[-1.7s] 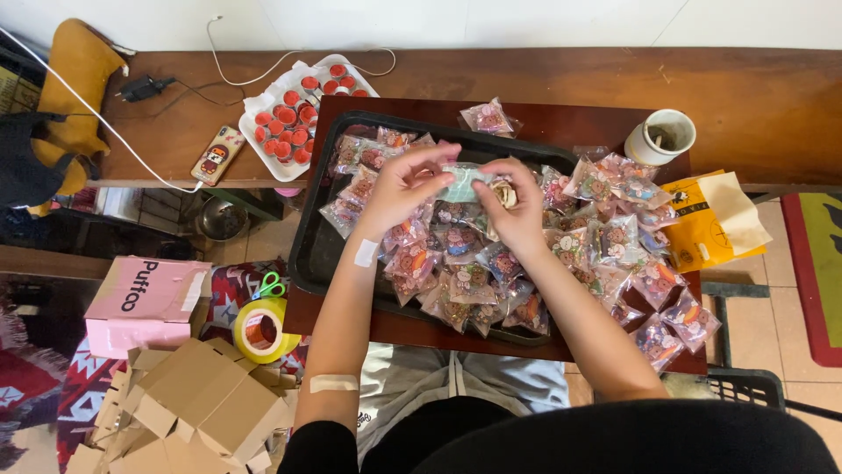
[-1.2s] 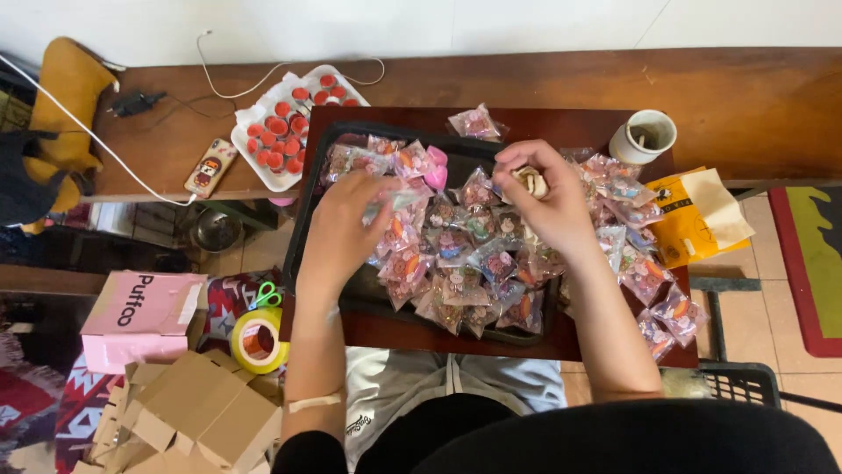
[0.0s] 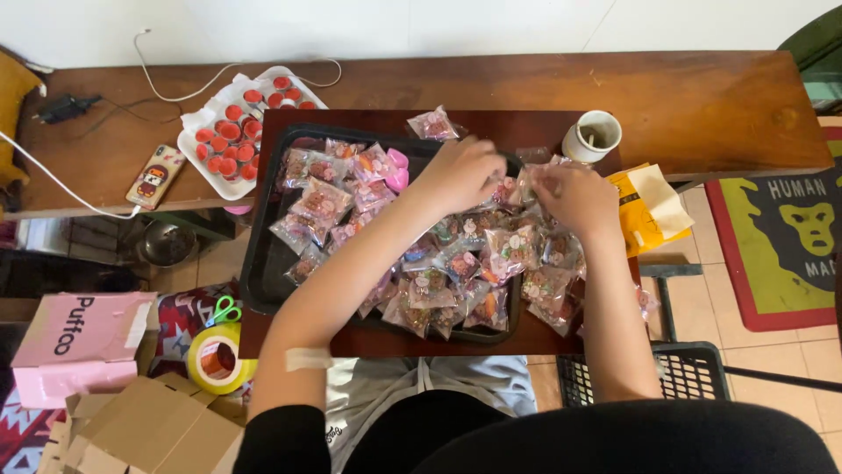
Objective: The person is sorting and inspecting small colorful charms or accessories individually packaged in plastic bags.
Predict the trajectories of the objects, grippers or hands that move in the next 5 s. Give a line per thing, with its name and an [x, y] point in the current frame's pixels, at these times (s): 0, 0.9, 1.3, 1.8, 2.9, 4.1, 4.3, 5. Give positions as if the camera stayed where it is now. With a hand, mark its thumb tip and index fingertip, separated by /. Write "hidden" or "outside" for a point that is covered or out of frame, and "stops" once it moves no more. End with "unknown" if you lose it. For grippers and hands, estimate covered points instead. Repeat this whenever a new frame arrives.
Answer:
clear bag with peach card: hidden [549, 162] [538, 150] [539, 151] [535, 143] [381, 201] [395, 209] [369, 198]
left hand: [491, 181]/[491, 177] [532, 147]/[531, 146] [525, 138]/[511, 126] [518, 141]/[516, 141] [520, 138]/[521, 135] [389, 177]/[384, 171] [398, 191]/[386, 168] [374, 186]/[353, 165]
right hand: [535, 184]/[541, 180] [549, 174]/[563, 156] [549, 181]/[553, 179] [557, 160]/[560, 151] [547, 165]/[547, 159] [416, 201]/[416, 155] [413, 198]/[414, 190] [417, 198]/[426, 179]

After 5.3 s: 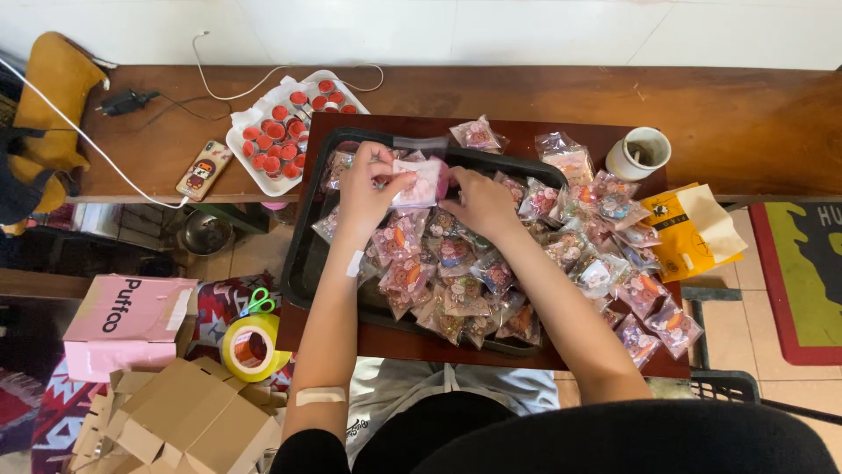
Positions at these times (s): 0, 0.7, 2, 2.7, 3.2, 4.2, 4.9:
clear bag with peach card: [416, 183] [422, 182] [422, 222] [427, 231] [429, 230] [425, 216] [424, 210]
crumpled cream cloth: hidden [480, 188] [488, 232] [486, 232] [483, 233] [475, 220] [476, 225]
left hand: [413, 176]/[387, 161] [425, 193]/[412, 168] [429, 203]/[413, 195] [430, 214]/[436, 180] [433, 213]/[433, 174] [427, 196]/[427, 177] [425, 193]/[430, 166]
right hand: [443, 206]/[447, 179] [454, 187]/[467, 156] [456, 189]/[444, 173] [450, 194]/[440, 178] [452, 191]/[439, 180] [444, 205]/[438, 171] [443, 203]/[435, 176]

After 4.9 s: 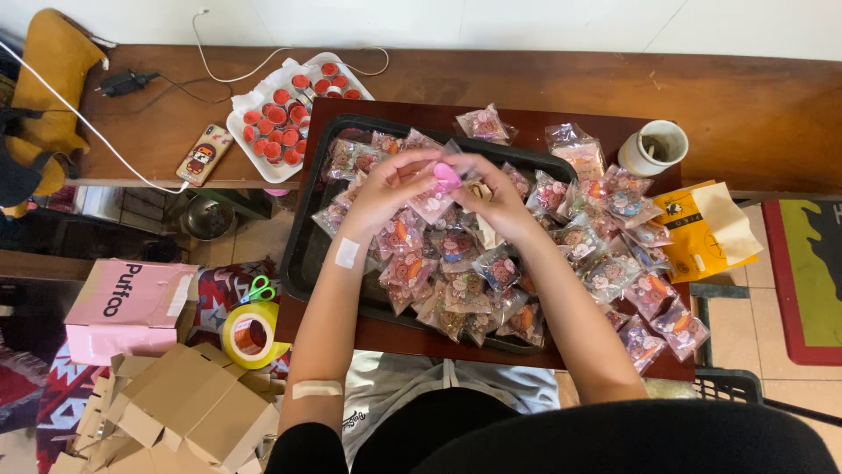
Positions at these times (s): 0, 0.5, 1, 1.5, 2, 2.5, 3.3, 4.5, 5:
pink plastic charm: [445, 178] [431, 193] [427, 196] [429, 196] [422, 191] [426, 193] [427, 193] [448, 206] [448, 197]
crumpled cream cloth: [484, 217] [485, 222] [489, 199] [487, 186] [483, 192] [475, 189] [487, 193] [501, 203] [535, 199]
left hand: [433, 183]/[439, 154] [433, 176]/[437, 148] [433, 176]/[433, 152] [442, 184]/[441, 175] [443, 189]/[437, 183] [444, 191]/[441, 183] [446, 194]/[438, 187] [452, 201]/[450, 193] [434, 179]/[429, 178]
right hand: [451, 193]/[444, 166] [453, 189]/[445, 177] [458, 182]/[458, 174] [458, 179]/[459, 172] [447, 193]/[444, 178] [455, 189]/[457, 183] [451, 198]/[452, 185] [465, 197]/[459, 190] [523, 148]/[517, 150]

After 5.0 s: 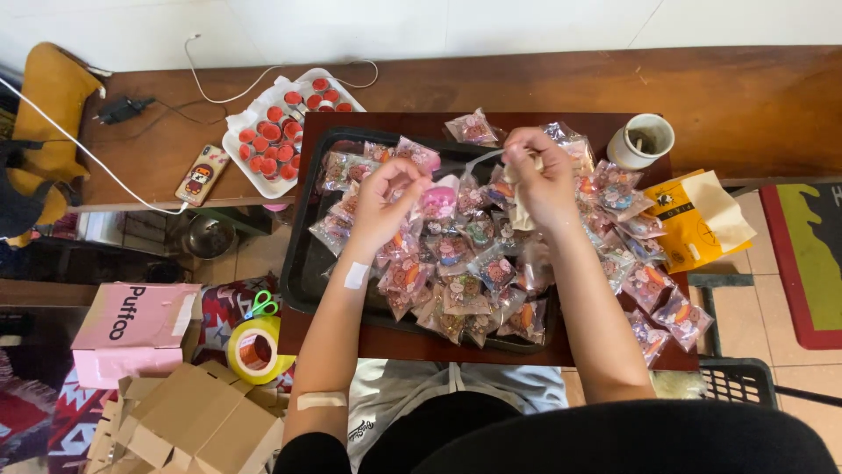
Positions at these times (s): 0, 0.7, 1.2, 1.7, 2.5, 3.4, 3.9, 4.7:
clear bag with peach card: [435, 201] [435, 209] [435, 205] [442, 198] [451, 179] [445, 173] [443, 173] [403, 201]
crumpled cream cloth: [524, 198] hidden hidden [509, 220] [502, 226] [492, 233] [494, 236] [508, 220]
thin clear adhesive backing strip: [484, 157] [657, 125] hidden hidden hidden hidden hidden hidden
left hand: [423, 183]/[418, 183] [435, 185]/[423, 183] [431, 182]/[420, 179] [428, 178]/[421, 173] [436, 187]/[433, 180] [431, 188]/[433, 161] [433, 188]/[433, 160] [410, 191]/[407, 187]
right hand: [508, 148]/[503, 151] [672, 114]/[680, 112] [646, 130]/[661, 134] [467, 187]/[464, 176] [476, 172]/[469, 179] [472, 182]/[485, 180] [469, 177]/[467, 172] [486, 171]/[482, 168]

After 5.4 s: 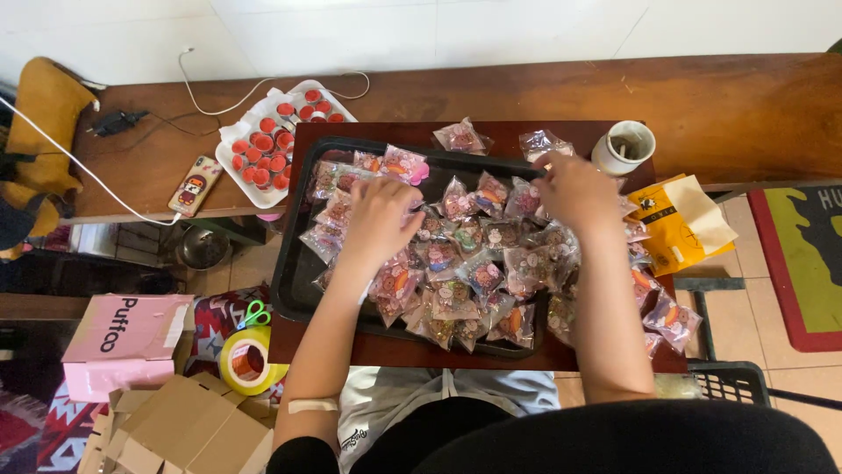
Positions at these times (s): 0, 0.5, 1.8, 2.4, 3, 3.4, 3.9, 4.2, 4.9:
clear bag with pink and orange card: hidden hidden hidden hidden [543, 150] [541, 151] [536, 145] [535, 140] [522, 93]
left hand: [423, 216]/[417, 199] [491, 190]/[495, 183] [527, 152]/[526, 147] [539, 161]/[533, 154] [544, 149]/[544, 137] [538, 145]/[539, 144] [533, 128]/[528, 126] [532, 125]/[528, 127] [512, 80]/[507, 81]
right hand: [537, 184]/[538, 171] [539, 158]/[548, 147] [551, 160]/[564, 136] [560, 158]/[561, 151] [557, 158]/[560, 155] [556, 161]/[559, 157] [553, 160]/[560, 158] [553, 162]/[559, 159] [552, 150]/[560, 144]

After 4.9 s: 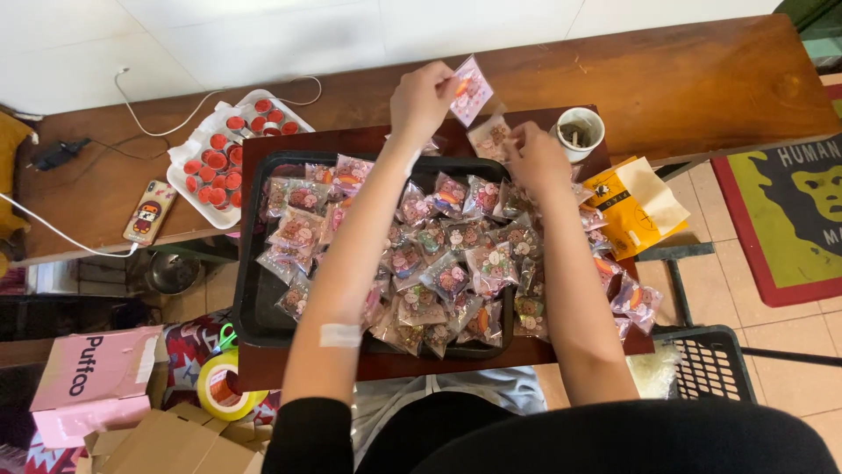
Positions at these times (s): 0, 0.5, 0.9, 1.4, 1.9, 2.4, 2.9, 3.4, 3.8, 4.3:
pink plastic charm: [375, 178] [375, 178] [375, 178] [375, 178] [388, 179] [404, 180] [403, 198] [399, 205] [398, 205] [388, 212]
clear bag with pink and orange card: [468, 91] [375, 139] [358, 205] [326, 198] [315, 197] [324, 199] [348, 208] [351, 214] [355, 217] [348, 221]
left hand: [456, 78]/[452, 80] [356, 134]/[348, 131] [369, 211]/[367, 204] [335, 203]/[333, 197] [327, 200]/[324, 192] [337, 206]/[344, 200] [361, 214]/[367, 213] [368, 224]/[371, 217] [371, 226]/[375, 215] [369, 224]/[373, 210]
right hand: [507, 145]/[515, 138] [453, 135]/[455, 123] [386, 205]/[385, 200] [396, 202]/[399, 190] [358, 204]/[374, 167] [393, 209]/[396, 178] [400, 228]/[389, 188] [394, 234]/[388, 195] [394, 238]/[385, 196] [391, 242]/[375, 204]

